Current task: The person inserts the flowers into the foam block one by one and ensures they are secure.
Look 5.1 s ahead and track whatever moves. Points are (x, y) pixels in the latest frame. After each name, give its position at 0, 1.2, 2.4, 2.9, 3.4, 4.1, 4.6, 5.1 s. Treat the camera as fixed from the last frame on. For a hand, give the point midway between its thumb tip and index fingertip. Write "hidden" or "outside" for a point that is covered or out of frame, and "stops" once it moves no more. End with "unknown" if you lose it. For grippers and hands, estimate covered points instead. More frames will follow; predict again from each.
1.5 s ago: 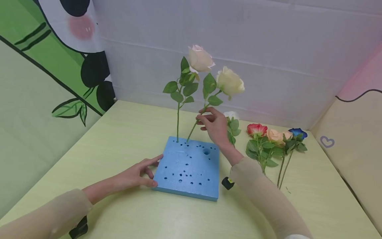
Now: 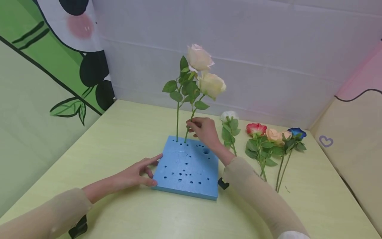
right hand: (181, 124) (181, 126) (180, 127) (180, 127) (181, 124) (191, 125) (202, 127) (211, 129)

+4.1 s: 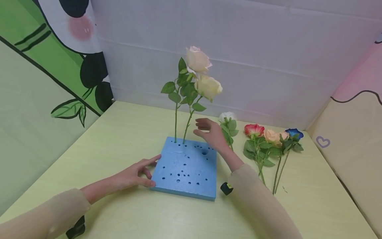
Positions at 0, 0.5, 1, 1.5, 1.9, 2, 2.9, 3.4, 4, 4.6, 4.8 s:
right hand: (190, 126) (200, 128) (210, 129) (217, 134) (221, 138) (222, 139) (226, 148) (226, 152) (226, 155) stops

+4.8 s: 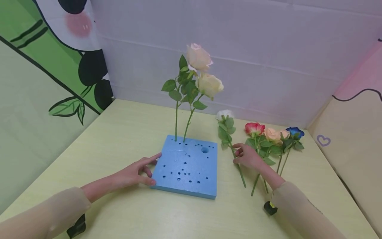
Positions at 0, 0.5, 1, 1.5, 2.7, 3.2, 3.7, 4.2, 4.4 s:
white rose: (229, 139) (228, 140) (228, 136) (230, 127) (231, 103) (236, 91) (237, 88) (232, 88) (226, 88)
right hand: (227, 153) (226, 154) (224, 150) (225, 142) (222, 126) (221, 121) (217, 119) (210, 119) (206, 118)

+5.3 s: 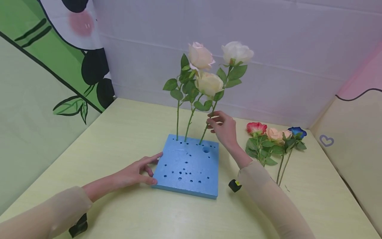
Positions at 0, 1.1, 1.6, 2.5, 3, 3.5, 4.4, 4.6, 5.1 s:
white rose: (222, 90) (219, 89) (215, 90) stops
right hand: (202, 118) (200, 119) (199, 121) (198, 124) stops

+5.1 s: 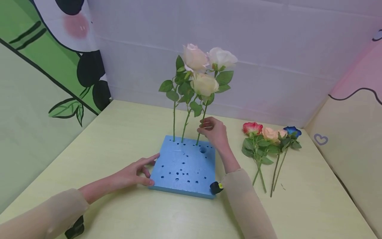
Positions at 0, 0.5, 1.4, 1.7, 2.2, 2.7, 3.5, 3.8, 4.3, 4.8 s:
red rose: (255, 151) (255, 151) (255, 151) (255, 151) (255, 151) (255, 151) (252, 151) (250, 149) (244, 144) (243, 134)
right hand: (194, 125) (201, 120) (218, 126) (226, 131) (240, 141) (248, 150) (247, 154) (245, 153) (244, 152) (238, 145)

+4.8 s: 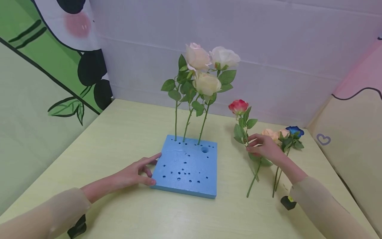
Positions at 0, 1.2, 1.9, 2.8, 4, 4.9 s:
red rose: (246, 134) (234, 109) (232, 103) (228, 106) (227, 112) (229, 116)
right hand: (240, 145) (223, 122) (219, 117) (214, 121) (213, 127) (211, 129)

